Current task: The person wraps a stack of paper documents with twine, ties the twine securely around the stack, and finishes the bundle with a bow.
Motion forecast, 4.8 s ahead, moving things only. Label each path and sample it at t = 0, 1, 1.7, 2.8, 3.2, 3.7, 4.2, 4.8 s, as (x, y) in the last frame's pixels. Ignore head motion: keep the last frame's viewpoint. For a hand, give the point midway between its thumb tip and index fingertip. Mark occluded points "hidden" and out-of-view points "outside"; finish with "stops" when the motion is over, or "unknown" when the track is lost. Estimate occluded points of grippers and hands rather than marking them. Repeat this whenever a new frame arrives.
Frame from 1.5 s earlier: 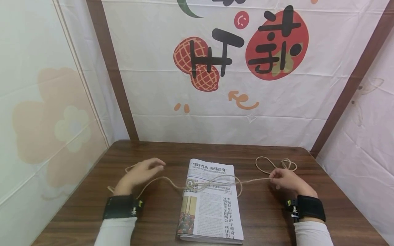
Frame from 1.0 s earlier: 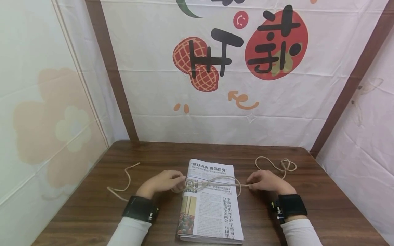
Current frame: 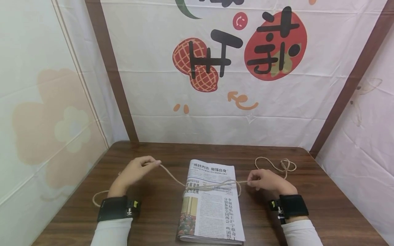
left hand: (150, 164) (162, 173) (178, 185) (171, 184) (173, 184) (172, 187) (175, 190) (184, 216)
right hand: (240, 184) (232, 188) (228, 187) (230, 185) (229, 186) (229, 183) (227, 174) (216, 165)

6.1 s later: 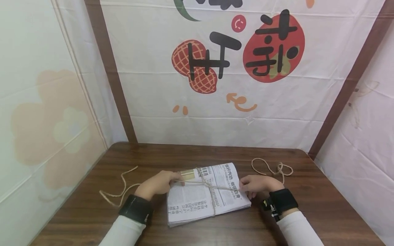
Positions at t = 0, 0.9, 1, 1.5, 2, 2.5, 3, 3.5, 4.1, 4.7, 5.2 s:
folded newspaper stack: (207, 194) (206, 193) (206, 193) (205, 192) (207, 192) (208, 192) (206, 190) (206, 188) (205, 189) (205, 184) (205, 184)
left hand: (170, 184) (166, 192) (163, 193) (163, 190) (163, 182) (166, 181) (165, 178) (166, 175) (164, 174) (165, 174) (163, 176)
right hand: (233, 191) (229, 180) (228, 180) (230, 184) (234, 189) (232, 188) (231, 185) (231, 184) (231, 186) (232, 177) (234, 174)

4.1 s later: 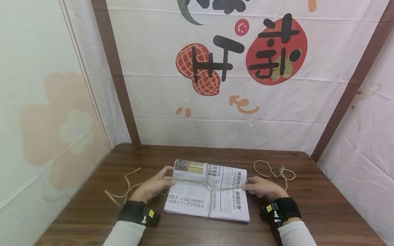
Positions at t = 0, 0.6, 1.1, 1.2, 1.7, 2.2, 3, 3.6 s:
folded newspaper stack: (207, 191) (208, 185) (208, 185) (208, 183) (211, 167) (211, 189) (211, 194) (211, 193)
length of beige twine: (209, 186) (209, 181) (209, 179) (209, 177) (206, 167) (206, 189) (206, 193) (206, 193)
left hand: (167, 175) (169, 175) (166, 177) (164, 177) (165, 165) (166, 186) (167, 189) (150, 188)
right hand: (234, 187) (235, 178) (236, 176) (237, 173) (242, 166) (240, 188) (237, 192) (248, 190)

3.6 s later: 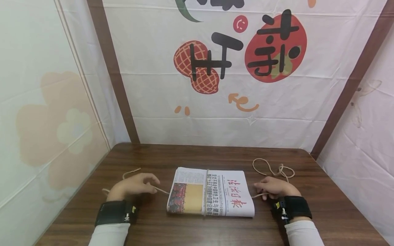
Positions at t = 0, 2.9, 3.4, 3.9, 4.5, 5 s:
left hand: (150, 187) (96, 187) (89, 190) unknown
right hand: (248, 188) (284, 183) (280, 179) (278, 177) (275, 178) (271, 178)

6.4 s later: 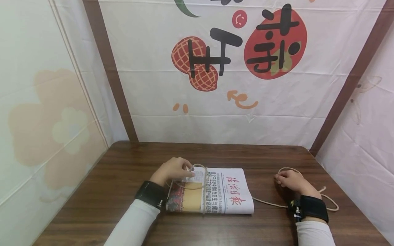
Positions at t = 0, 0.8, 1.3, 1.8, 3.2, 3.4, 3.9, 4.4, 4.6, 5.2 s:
length of beige twine: (204, 183) (206, 180) (206, 181) (206, 181) (206, 179) (205, 177) stops
left hand: (185, 171) (209, 160) (198, 167) (173, 165) (165, 176) (164, 179) (165, 175) (167, 178) stops
right hand: (268, 179) (268, 179) (267, 178) (250, 169) (231, 183) (248, 183) (269, 185) (283, 184) (277, 179) (240, 176)

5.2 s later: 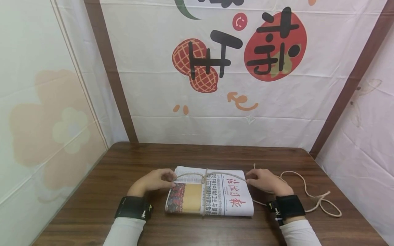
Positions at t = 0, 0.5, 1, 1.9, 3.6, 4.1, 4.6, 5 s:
right hand: (240, 178) (250, 172) (262, 168) (272, 173) unknown

